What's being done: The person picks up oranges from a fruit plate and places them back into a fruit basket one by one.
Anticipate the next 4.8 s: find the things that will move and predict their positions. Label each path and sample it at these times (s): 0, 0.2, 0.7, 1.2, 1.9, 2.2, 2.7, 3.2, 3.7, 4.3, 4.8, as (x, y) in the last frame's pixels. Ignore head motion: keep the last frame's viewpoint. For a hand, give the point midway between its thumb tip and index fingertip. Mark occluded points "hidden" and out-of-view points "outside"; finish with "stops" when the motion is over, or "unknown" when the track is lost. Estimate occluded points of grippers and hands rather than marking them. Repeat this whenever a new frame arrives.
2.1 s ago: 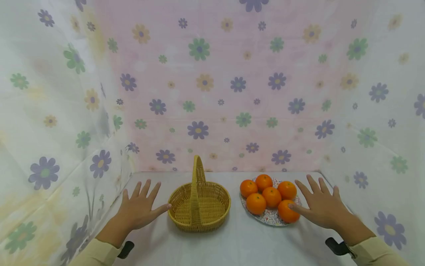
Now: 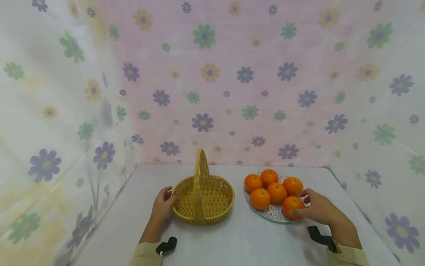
orange: (294, 208) (294, 207) (294, 206) (295, 205) (279, 198) (267, 193) (250, 188) (227, 187) (215, 188) (208, 190) (202, 190)
right hand: (291, 204) (290, 207) (288, 207) (290, 206) (271, 197) (260, 192) (242, 187) (221, 185) (209, 187) (201, 188) (198, 190)

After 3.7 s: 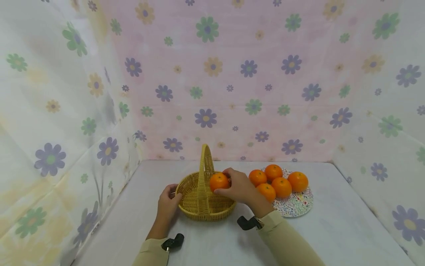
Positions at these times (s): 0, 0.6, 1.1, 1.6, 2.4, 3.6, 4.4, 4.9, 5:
orange: (220, 183) (212, 185) (206, 186) (203, 188) stops
right hand: (213, 183) (205, 184) (203, 186) (200, 186) (199, 185) (213, 185) (239, 184) (256, 180) (259, 180)

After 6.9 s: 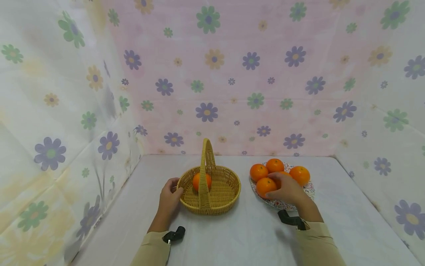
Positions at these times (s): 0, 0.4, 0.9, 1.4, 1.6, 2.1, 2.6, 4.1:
orange: (266, 188) (267, 188) (267, 188) (266, 186) (266, 186) (265, 181) (263, 177) (239, 170)
right hand: (262, 185) (261, 186) (261, 186) (260, 184) (260, 183) (260, 178) (257, 174) (234, 167)

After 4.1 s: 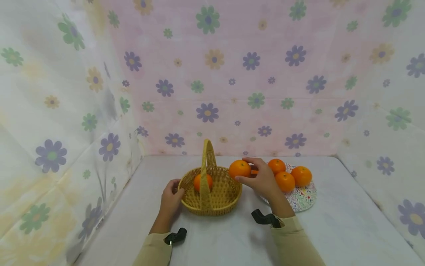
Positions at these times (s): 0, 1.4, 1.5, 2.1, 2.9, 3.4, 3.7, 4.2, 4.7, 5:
orange: (240, 171) (223, 180) (223, 180) (222, 183) (221, 186) (221, 185) stops
right hand: (235, 167) (218, 178) (219, 179) (218, 182) (216, 186) (218, 184) (219, 182) (220, 181) (222, 182) (227, 179)

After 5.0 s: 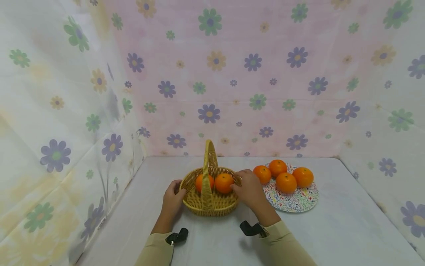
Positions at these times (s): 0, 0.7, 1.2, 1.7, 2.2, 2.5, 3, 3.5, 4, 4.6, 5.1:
right hand: (228, 180) (253, 171) (269, 169) (281, 173) (282, 176) (282, 177) (281, 179) (280, 180) stops

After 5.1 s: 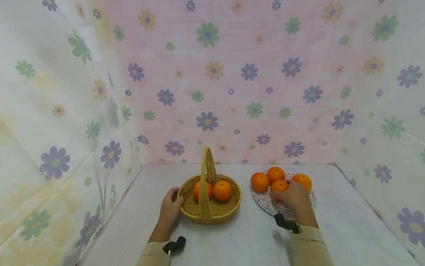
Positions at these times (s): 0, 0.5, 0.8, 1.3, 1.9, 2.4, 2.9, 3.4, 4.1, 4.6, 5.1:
orange: (281, 190) (281, 190) (281, 188) (280, 184) (278, 180) (275, 178) (267, 176) (260, 177) (251, 178) (245, 182) (240, 183)

